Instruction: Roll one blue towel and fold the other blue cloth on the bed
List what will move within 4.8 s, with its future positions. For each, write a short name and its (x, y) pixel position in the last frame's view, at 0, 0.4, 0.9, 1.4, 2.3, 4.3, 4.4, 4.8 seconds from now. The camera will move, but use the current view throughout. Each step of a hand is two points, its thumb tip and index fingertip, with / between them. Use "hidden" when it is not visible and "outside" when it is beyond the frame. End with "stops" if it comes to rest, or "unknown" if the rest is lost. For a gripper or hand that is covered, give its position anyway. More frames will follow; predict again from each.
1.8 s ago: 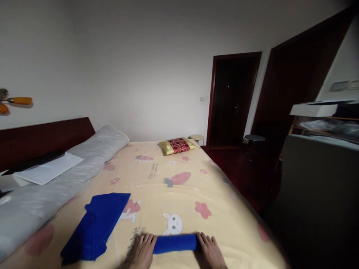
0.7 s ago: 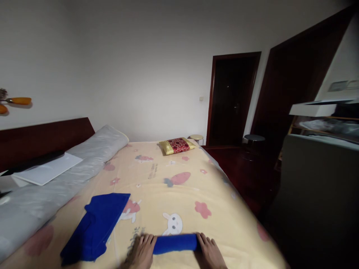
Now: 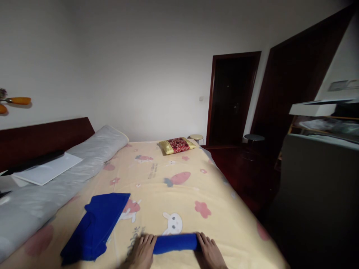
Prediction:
blue towel: (175, 243) (175, 243) (175, 243) (175, 243) (232, 217) (248, 225) (248, 226) (252, 230)
left hand: (149, 253)/(157, 237) (149, 254)/(156, 237) (148, 253)/(157, 237) (149, 253)/(156, 239) (155, 261)/(161, 250) unknown
right hand: (202, 249)/(196, 233) (202, 250)/(196, 233) (202, 249)/(196, 234) (204, 245)/(199, 236) (247, 201)/(249, 195) (258, 232)/(262, 231) (256, 227)/(257, 223) (245, 219)/(244, 214)

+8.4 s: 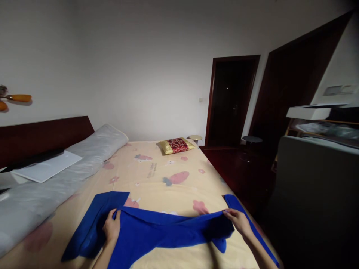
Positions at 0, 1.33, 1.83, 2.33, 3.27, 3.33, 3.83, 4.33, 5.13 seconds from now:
left hand: (116, 211)/(116, 211) (113, 234)/(114, 236) unknown
right hand: (223, 210)/(223, 213) (232, 222)/(229, 227) (235, 234)/(232, 234) unknown

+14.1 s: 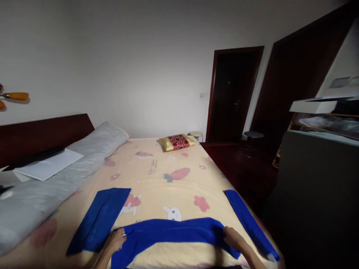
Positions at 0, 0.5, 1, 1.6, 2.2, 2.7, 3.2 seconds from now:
long blue cloth: (173, 231) (173, 231) (173, 231) (173, 227) (167, 220) (175, 214) (177, 229)
right hand: (230, 239)/(224, 236) (229, 239)/(224, 237) (228, 232)/(224, 232) (234, 213)/(233, 215) (235, 200)/(235, 200) (233, 217)/(235, 220) (243, 242)/(244, 242)

